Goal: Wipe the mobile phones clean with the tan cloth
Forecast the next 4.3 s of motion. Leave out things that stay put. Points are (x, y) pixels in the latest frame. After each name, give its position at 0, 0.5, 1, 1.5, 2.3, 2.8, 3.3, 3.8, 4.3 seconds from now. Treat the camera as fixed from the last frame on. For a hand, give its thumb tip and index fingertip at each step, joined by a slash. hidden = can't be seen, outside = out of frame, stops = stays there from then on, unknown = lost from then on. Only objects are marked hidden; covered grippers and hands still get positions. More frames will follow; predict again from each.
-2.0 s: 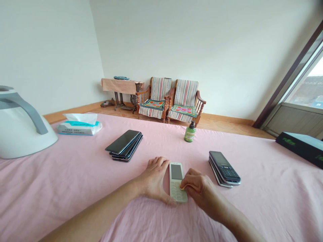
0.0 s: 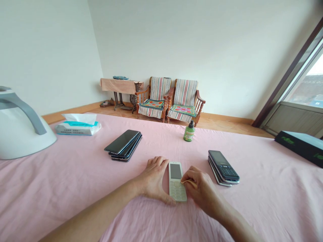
tan cloth: (191, 184) (182, 182) (190, 184) (189, 186) (196, 185) (183, 189) (183, 188) (197, 186) (190, 190)
right hand: (188, 183)/(182, 187) (182, 182)/(175, 186) (192, 184)/(184, 186) (188, 186)/(182, 191) (192, 185)/(185, 188) (182, 189)/(177, 195) (183, 189)/(176, 194) (193, 185)/(188, 189) (187, 190)/(182, 195)

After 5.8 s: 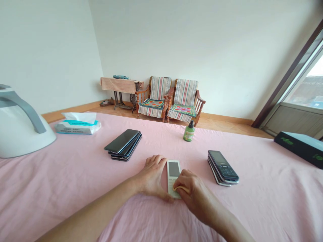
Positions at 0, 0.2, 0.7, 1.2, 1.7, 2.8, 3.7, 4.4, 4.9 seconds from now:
tan cloth: (183, 189) (182, 188) (178, 189) (195, 190) (190, 191) (181, 189) (184, 190) (186, 188) (185, 186)
right hand: (181, 188)/(175, 196) (180, 188)/(175, 197) (177, 189)/(174, 199) (195, 190)/(188, 194) (187, 192)/(182, 197) (181, 190)/(174, 195) (194, 194)/(182, 198) (190, 190)/(181, 195) (185, 186)/(180, 194)

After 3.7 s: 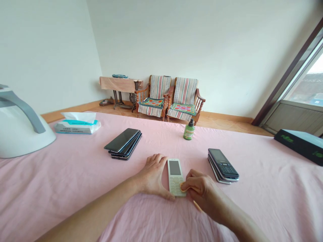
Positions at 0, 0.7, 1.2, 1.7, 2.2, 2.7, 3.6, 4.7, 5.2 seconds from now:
white keypad mobile phone: (176, 177) (175, 177) (176, 177) (176, 177) (176, 177) (176, 177) (175, 177) (180, 178) (185, 179)
tan cloth: (185, 188) (187, 186) (186, 185) (185, 192) (185, 190) (181, 191) (189, 196) (189, 195) (207, 198)
left hand: (173, 202)/(172, 163) (173, 203)/(173, 162) (173, 203)/(173, 162) (173, 203)/(173, 162) (173, 203)/(173, 162) (172, 202)/(173, 163) (173, 204)/(173, 162) (173, 197)/(173, 164) (186, 209)/(181, 177)
right hand: (194, 192)/(183, 197) (191, 188)/(182, 193) (186, 184)/(181, 192) (187, 190)/(183, 198) (187, 190)/(180, 197) (182, 188)/(178, 197) (188, 195)/(181, 204) (187, 197)/(181, 204) (195, 180)/(192, 184)

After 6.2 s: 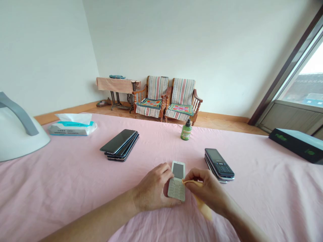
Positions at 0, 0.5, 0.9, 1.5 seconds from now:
white keypad mobile phone: (177, 181) (173, 175) (169, 168) (168, 171)
tan cloth: (201, 201) (193, 193) (192, 191) (181, 161)
left hand: (179, 207)/(177, 185) (165, 186)/(170, 183) (162, 176)/(158, 184) (164, 180)/(159, 189)
right hand: (187, 185)/(185, 188) (182, 172)/(185, 176) (184, 170)/(183, 174) (178, 158)/(174, 161)

